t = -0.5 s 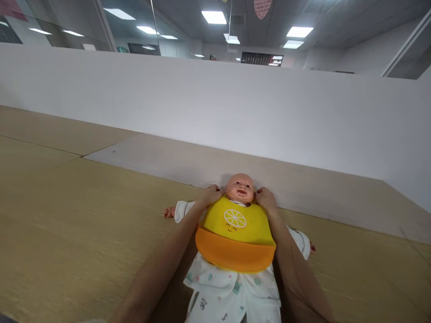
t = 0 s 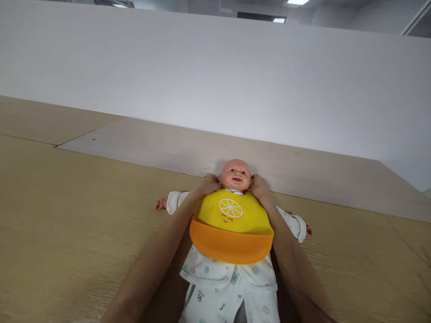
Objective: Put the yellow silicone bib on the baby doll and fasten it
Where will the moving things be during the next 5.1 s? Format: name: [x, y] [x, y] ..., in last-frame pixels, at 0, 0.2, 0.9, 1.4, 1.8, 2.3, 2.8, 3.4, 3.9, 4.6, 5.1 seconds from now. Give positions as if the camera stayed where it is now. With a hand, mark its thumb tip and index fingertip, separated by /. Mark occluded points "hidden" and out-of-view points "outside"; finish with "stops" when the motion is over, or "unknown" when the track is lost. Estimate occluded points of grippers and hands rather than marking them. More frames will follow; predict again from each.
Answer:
yellow silicone bib with orange pocket: [232, 223] [231, 223] [230, 223] [231, 222] [234, 215] [235, 215] [236, 216] [235, 217] [239, 222] [235, 212] [234, 211]
left hand: [220, 186]/[220, 186] [217, 184]/[220, 179] [221, 185]/[222, 188] [220, 180]/[218, 185] [218, 177]/[220, 179] [219, 177]/[221, 179] [219, 187]/[220, 178] [215, 195]/[212, 182] [219, 206]/[224, 189] [213, 193]/[215, 186] [212, 185]/[209, 176]
right hand: [245, 185]/[251, 181] [248, 183]/[250, 179] [249, 180]/[245, 182] [252, 191]/[257, 182] [258, 187]/[256, 175] [259, 196]/[255, 188] [256, 194]/[261, 176] [256, 200]/[259, 186] [259, 211]/[263, 189] unknown

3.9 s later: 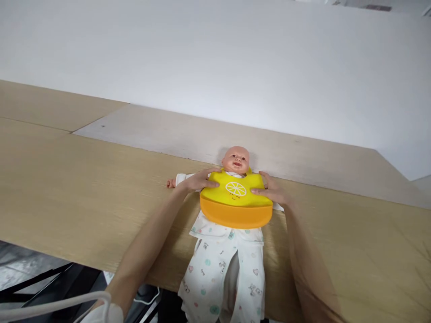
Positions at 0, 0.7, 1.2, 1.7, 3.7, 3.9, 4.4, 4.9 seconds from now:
yellow silicone bib with orange pocket: [236, 198] [232, 190] [232, 190] [232, 191] [233, 193] stops
left hand: [219, 185]/[224, 172] [214, 174]/[216, 169] [213, 169]/[211, 161] [220, 166]/[220, 165] [218, 168]/[220, 170] [216, 169]/[218, 166] [218, 167]/[220, 169] [220, 170]/[221, 168]

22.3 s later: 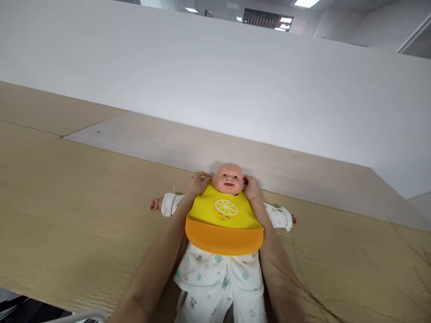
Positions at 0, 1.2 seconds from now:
left hand: [212, 178]/[210, 178] [193, 191]/[194, 193]
right hand: [244, 185]/[240, 182] [256, 200]/[253, 200]

